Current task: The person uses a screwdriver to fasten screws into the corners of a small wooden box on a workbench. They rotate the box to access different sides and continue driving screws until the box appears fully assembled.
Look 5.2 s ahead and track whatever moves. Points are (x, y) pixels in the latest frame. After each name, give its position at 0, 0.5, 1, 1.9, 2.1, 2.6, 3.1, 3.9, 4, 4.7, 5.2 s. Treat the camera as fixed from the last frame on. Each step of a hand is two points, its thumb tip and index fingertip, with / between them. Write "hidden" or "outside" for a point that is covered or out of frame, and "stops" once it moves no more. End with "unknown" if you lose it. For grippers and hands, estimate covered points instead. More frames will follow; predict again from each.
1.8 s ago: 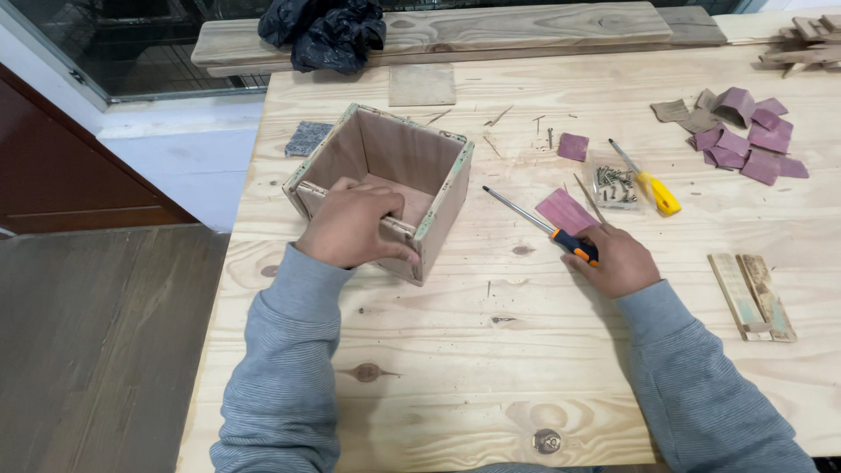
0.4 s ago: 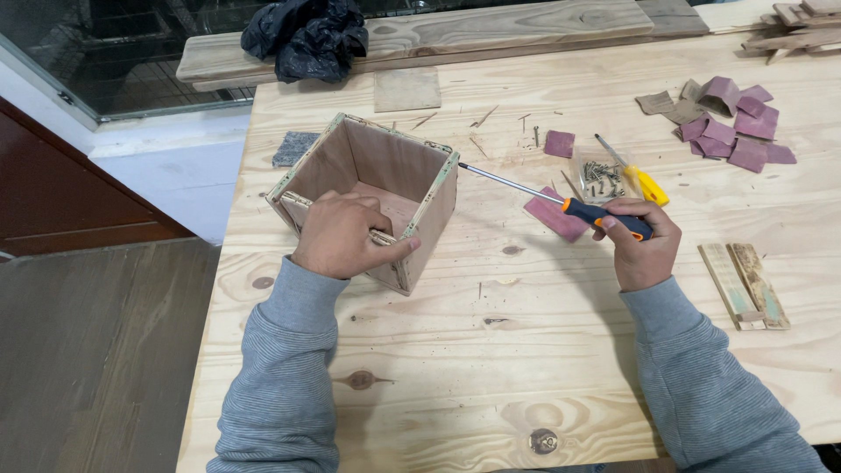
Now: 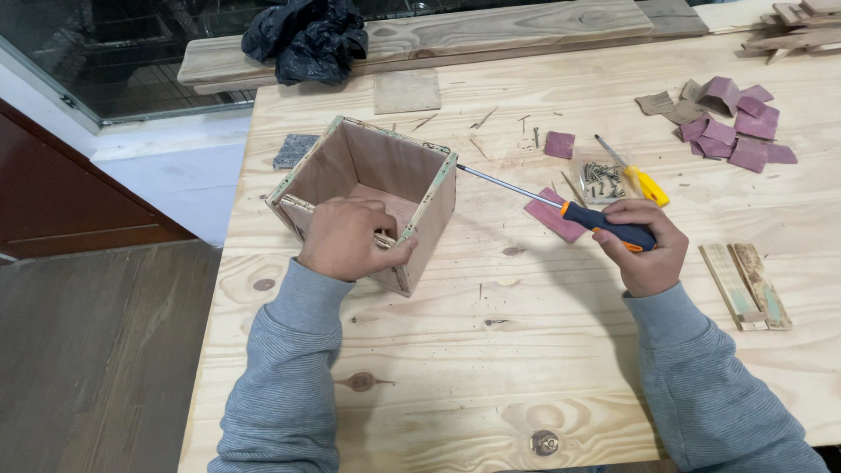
left hand: (417, 243)/(385, 244) (419, 240)/(423, 191) (417, 240)/(422, 194) (415, 240)/(422, 191) (418, 239)/(425, 192) (415, 252)/(421, 193) stops
right hand: (595, 228)/(614, 218) (611, 214)/(616, 213) (609, 216)/(591, 221) (638, 202)/(611, 212) (630, 210)/(632, 197) (616, 209)/(622, 197) (620, 205)/(607, 202) (620, 206)/(609, 201) (619, 207)/(609, 202) (619, 208)/(610, 201) (620, 216)/(619, 210)

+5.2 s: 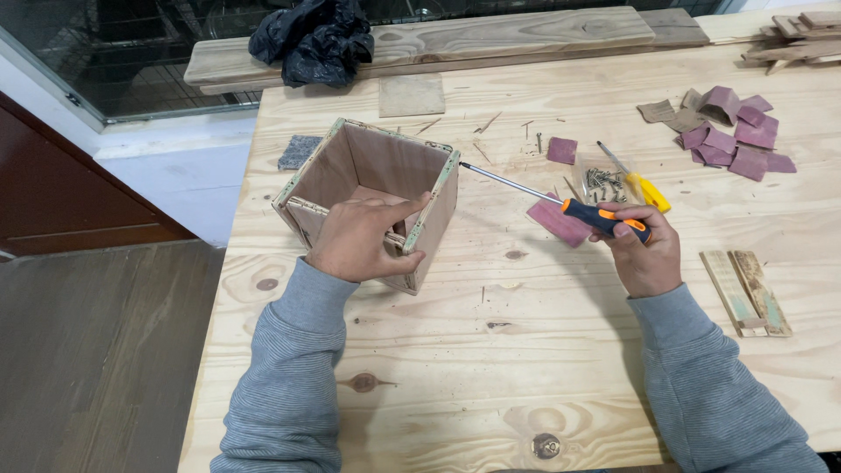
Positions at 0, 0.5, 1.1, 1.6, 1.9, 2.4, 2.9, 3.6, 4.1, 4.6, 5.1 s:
right hand: (622, 223)/(622, 218) (614, 230)/(621, 210) (626, 216)/(608, 211) (613, 230)/(626, 201) (617, 225)/(632, 194) (620, 217)/(621, 202) (626, 215)/(625, 193) (620, 221)/(618, 203) (638, 211)/(618, 202) (608, 231)/(621, 207) (609, 219)/(592, 219)

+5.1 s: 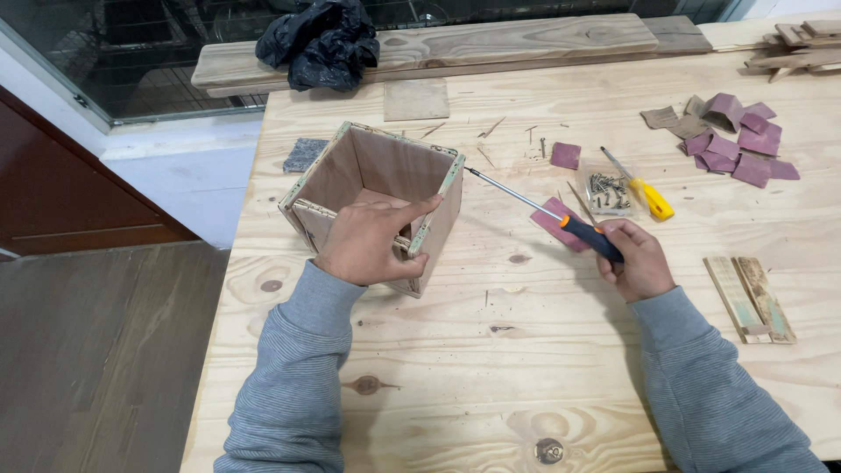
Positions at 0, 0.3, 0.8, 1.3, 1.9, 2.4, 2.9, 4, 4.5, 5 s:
screwdriver with dark blue and orange handle: (561, 219) (569, 215) (573, 214) (537, 222) (502, 223) (502, 223) (528, 221) (566, 211) stops
small dark screw: (469, 169) (469, 169) (470, 169) (470, 169) (468, 170) (489, 177) hidden hidden hidden hidden
right hand: (613, 223)/(596, 223) (608, 231)/(613, 218) (611, 231)/(619, 220) (563, 243)/(574, 228) (482, 160)/(470, 187) (503, 181)/(499, 188) (562, 216)/(578, 215) (614, 223)/(627, 214) (616, 223)/(629, 214) (608, 226)/(627, 219)

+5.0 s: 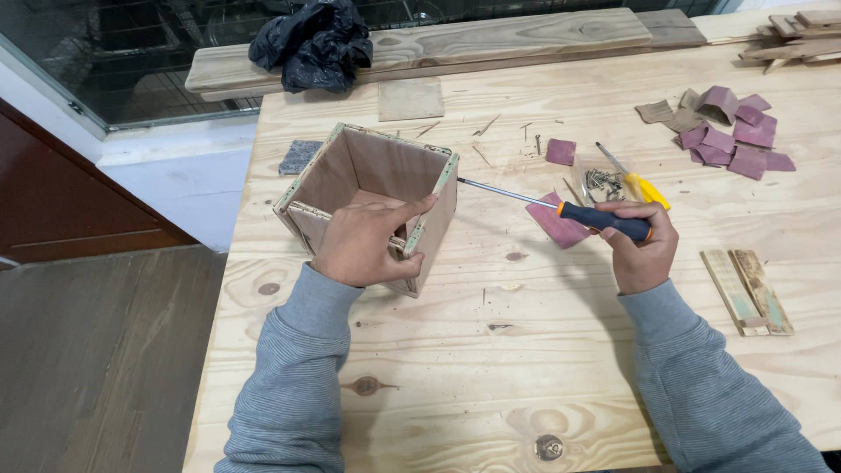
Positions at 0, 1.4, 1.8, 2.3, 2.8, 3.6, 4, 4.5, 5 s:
screwdriver with dark blue and orange handle: (559, 209) (555, 211) (552, 216) (552, 219) (552, 217) (550, 222) (551, 222) (548, 226) (547, 228)
right hand: (602, 222)/(621, 215) (585, 233)/(586, 206) (586, 234)/(576, 226) (574, 239)/(570, 212) (574, 232)/(573, 206) (568, 241)/(569, 212) (572, 240)/(571, 213) (575, 237)/(566, 248) (572, 256)/(560, 262)

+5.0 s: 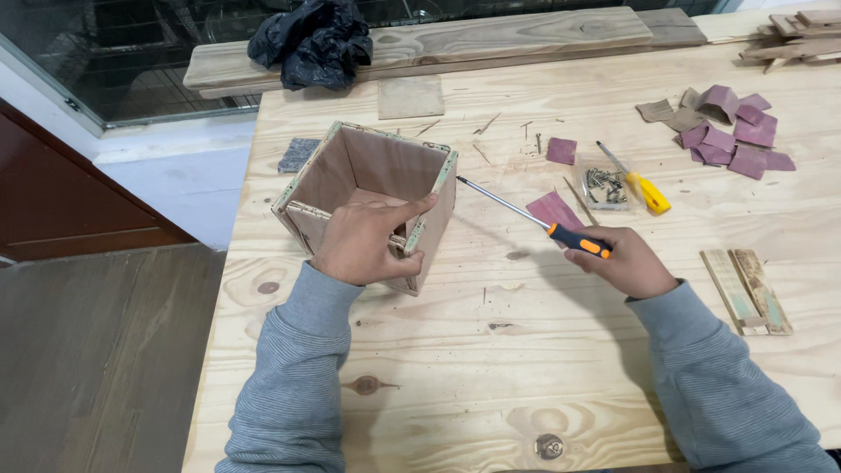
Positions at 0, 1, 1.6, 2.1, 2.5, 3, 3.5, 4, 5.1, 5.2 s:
screwdriver with dark blue and orange handle: (549, 229) (556, 217) (557, 218) (559, 218) (559, 216) (556, 219) (555, 225) (558, 221) (560, 225) (565, 219)
right hand: (574, 257)/(561, 262) (571, 235)/(575, 208) (583, 237)/(575, 220) (578, 234)/(577, 208) (574, 237)/(574, 213) (572, 235)/(576, 207) (579, 240)/(570, 235) (580, 243)/(566, 244) (584, 248)/(563, 248) (585, 244)/(581, 216)

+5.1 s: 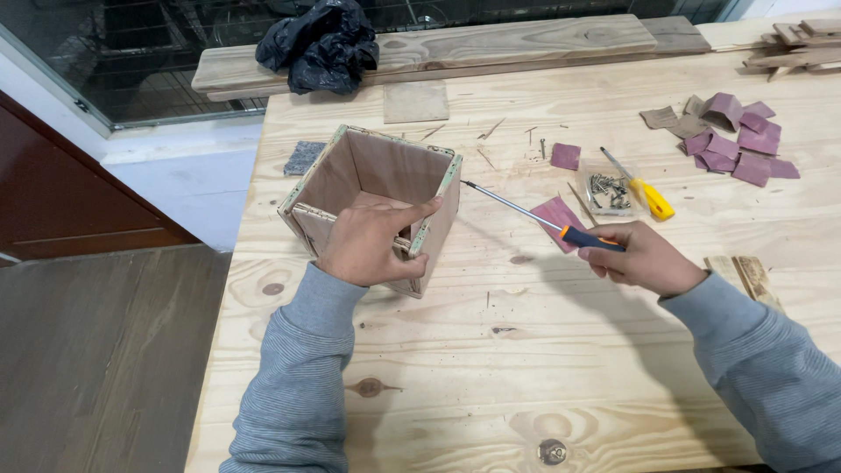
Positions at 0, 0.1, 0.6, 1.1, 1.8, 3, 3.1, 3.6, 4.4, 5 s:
right hand: (586, 255)/(565, 255) (587, 250)/(583, 223) (582, 238)/(589, 213) (587, 229)/(582, 251) (582, 238)/(606, 254) (589, 236)/(596, 219) (611, 240)/(597, 230) (639, 225)/(628, 256) (632, 228)/(614, 233) (622, 243)/(632, 210)

